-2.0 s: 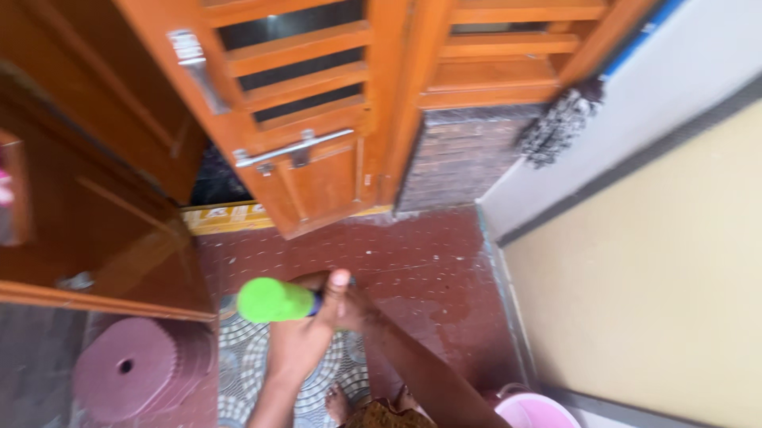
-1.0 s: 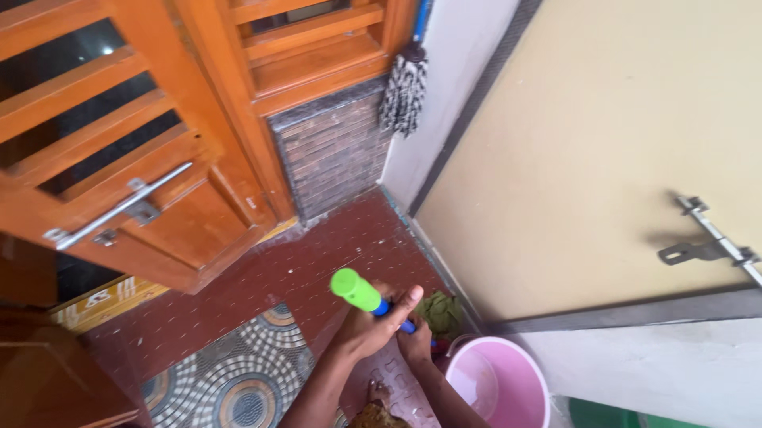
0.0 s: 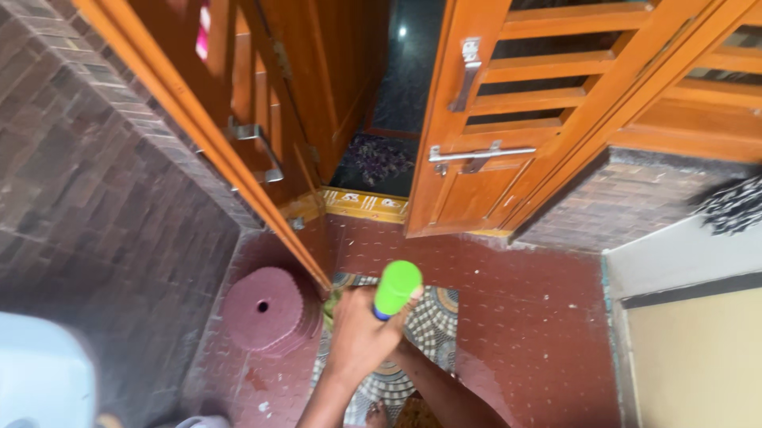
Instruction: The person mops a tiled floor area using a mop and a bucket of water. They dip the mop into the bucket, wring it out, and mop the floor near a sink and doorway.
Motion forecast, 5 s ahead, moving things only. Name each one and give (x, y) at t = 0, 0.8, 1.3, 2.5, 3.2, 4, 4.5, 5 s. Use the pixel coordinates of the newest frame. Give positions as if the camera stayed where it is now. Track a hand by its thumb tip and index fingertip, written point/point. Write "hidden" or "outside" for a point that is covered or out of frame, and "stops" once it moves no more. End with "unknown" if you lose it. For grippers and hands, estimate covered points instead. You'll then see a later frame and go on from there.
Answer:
mop with blue pole, green grip and green cloth head: (374, 309) (537, 256) (463, 217) (480, 156) (492, 134) (442, 202) (276, 196) (251, 187)
slatted wooden door leaf with metal handle: (232, 119) (232, 119) (232, 119) (325, 31) (342, 27) (353, 52) stops
slatted wooden door leaf with sliding bolt: (524, 89) (524, 89) (524, 89) (556, 53) (546, 73) stops
left hand: (414, 298)/(395, 314) (592, 224)/(575, 239) (256, 126)/(184, 145) (398, 82)/(393, 54) (406, 29)/(405, 28) (380, 94)/(406, 103) (249, 150)/(230, 181) (235, 128)/(239, 153)
right hand: (374, 305)/(358, 315) (524, 255)/(516, 261) (450, 212)/(453, 229) (469, 162)/(481, 138) (479, 141)/(490, 108) (426, 206)/(427, 210) (288, 202)/(288, 210) (258, 194)/(263, 206)

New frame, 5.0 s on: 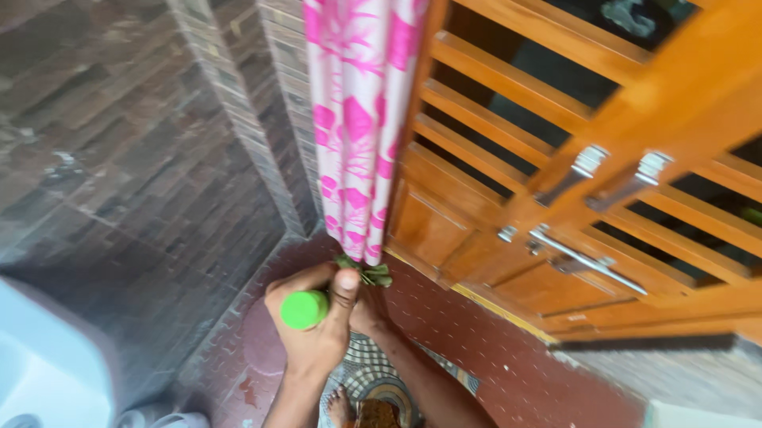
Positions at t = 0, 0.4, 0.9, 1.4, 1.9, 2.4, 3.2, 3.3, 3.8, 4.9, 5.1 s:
mop with blue pole, green grip and green cloth head: (339, 295) (513, 355) (595, 426) (468, 346) (256, 304) (268, 229) (282, 211) (276, 212) (206, 270) (220, 213) (223, 208)
left hand: (362, 268)/(351, 286) (543, 329)/(533, 340) (643, 423)/outside (460, 341)/(427, 358) (259, 324)/(238, 341) (274, 178)/(260, 212) (288, 164)/(290, 195) (280, 159)/(285, 187) (145, 236)/(153, 279) (233, 159)/(243, 186) (245, 158)/(256, 184)
right hand: (336, 278)/(336, 291) (489, 353)/(493, 348) (562, 404)/(562, 405) (452, 340)/(457, 341) (262, 306)/(263, 303) (273, 236)/(276, 229) (297, 225)/(290, 223) (301, 214)/(286, 219) (249, 250)/(239, 261) (238, 188)/(249, 206) (249, 174)/(261, 195)

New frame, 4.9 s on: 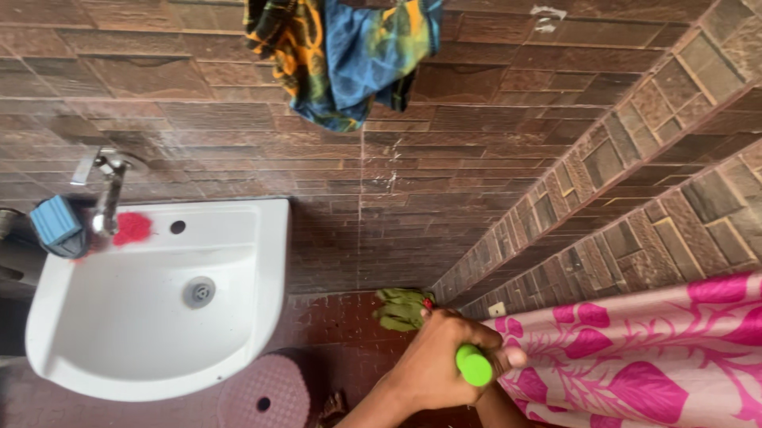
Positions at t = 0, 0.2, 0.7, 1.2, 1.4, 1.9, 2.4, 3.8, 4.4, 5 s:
mop with blue pole, green grip and green cloth head: (441, 331) (446, 327) (432, 315) (361, 358) (273, 395) outside outside outside outside outside
left hand: (520, 360)/(496, 372) (524, 357)/(503, 372) (502, 321)/(489, 339) (350, 403)/outside outside outside outside outside outside outside
right hand: (465, 303)/(455, 319) (485, 305)/(474, 325) (478, 298)/(466, 331) (372, 341)/(376, 342) (306, 356)/(320, 364) outside outside outside outside outside

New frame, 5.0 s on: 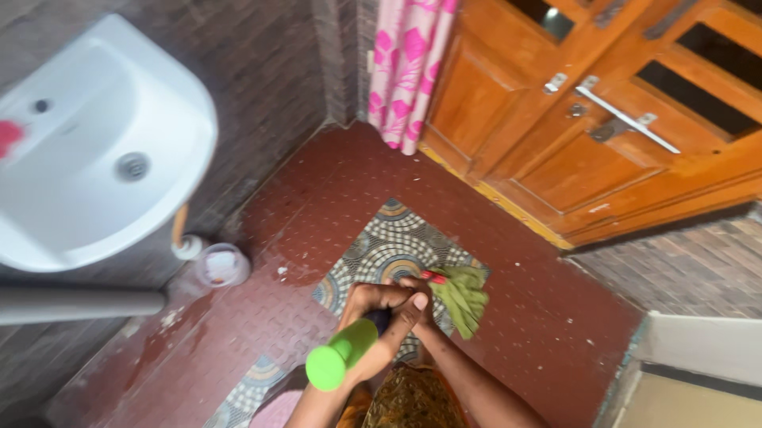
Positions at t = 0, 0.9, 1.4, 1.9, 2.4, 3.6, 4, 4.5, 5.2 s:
mop with blue pole, green grip and green cloth head: (387, 311) (494, 403) outside outside outside outside outside (399, 421) outside
left hand: (421, 299)/(407, 325) (556, 415)/outside outside outside outside outside outside outside outside
right hand: (398, 283)/(405, 297) (467, 379)/(470, 386) outside outside outside outside outside (400, 379)/(410, 389) (487, 423)/(488, 424)

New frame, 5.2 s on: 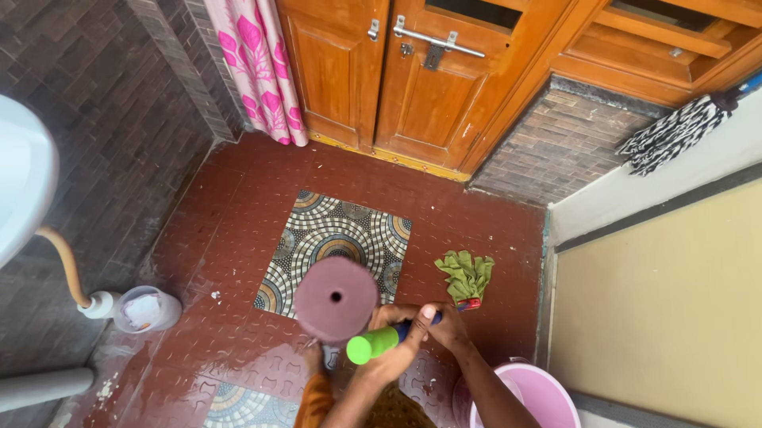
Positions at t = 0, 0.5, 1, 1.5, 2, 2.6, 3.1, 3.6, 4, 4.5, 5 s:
mop with blue pole, green grip and green cloth head: (423, 321) (378, 323) (67, 415) outside (173, 247) (217, 189) (203, 195) (200, 189) (237, 191) (275, 206) (229, 203)
translucent plastic tub with a white packet inside: (146, 310) (146, 310) (146, 310) (146, 310) (146, 310) (146, 310) (146, 310) (159, 314) (200, 299) outside outside
left hand: (433, 308)/(429, 331) (360, 298)/(353, 323) outside outside outside (201, 296)/(201, 290) (199, 312)/(185, 305) (184, 316)/(185, 316) (211, 314)/(209, 303) (49, 322)/(46, 300) outside
right hand: (418, 317)/(421, 319) (375, 323)/(377, 323) (119, 395)/(133, 400) outside (152, 252)/(161, 261) (206, 215)/(214, 224) (191, 198)/(198, 207) (186, 188)/(202, 202) (225, 199)/(232, 208) (246, 210)/(253, 222) (204, 215)/(218, 229)

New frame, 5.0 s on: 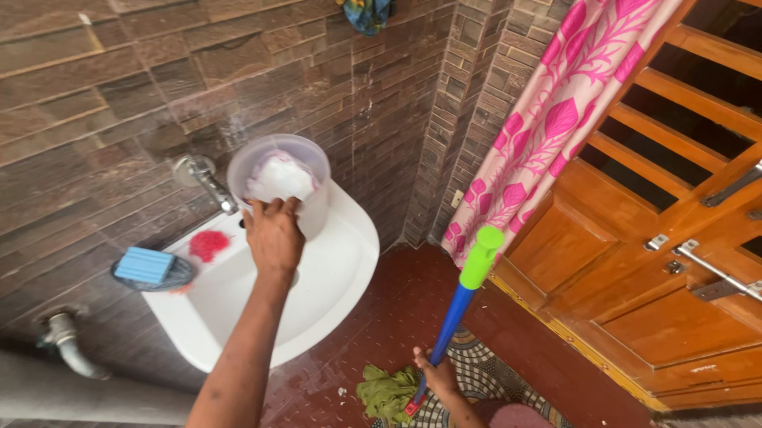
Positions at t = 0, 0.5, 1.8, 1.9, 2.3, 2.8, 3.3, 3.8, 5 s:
mop with blue pole, green grip and green cloth head: (441, 345) (443, 343) (419, 354) (416, 358) outside outside outside (298, 410) outside
translucent plastic tub with a white packet inside: (281, 184) (271, 168) (265, 258) stops
left hand: (290, 214)/(295, 202) (295, 196)/(286, 171) (316, 298)/(289, 267) (352, 333)/(330, 284) outside outside outside (231, 417)/outside outside
right hand: (415, 345)/(418, 363) (418, 347)/(423, 364) (397, 361)/(404, 376) (394, 365)/(402, 378) (349, 403)/(357, 409) outside outside (315, 389)/(331, 396) outside

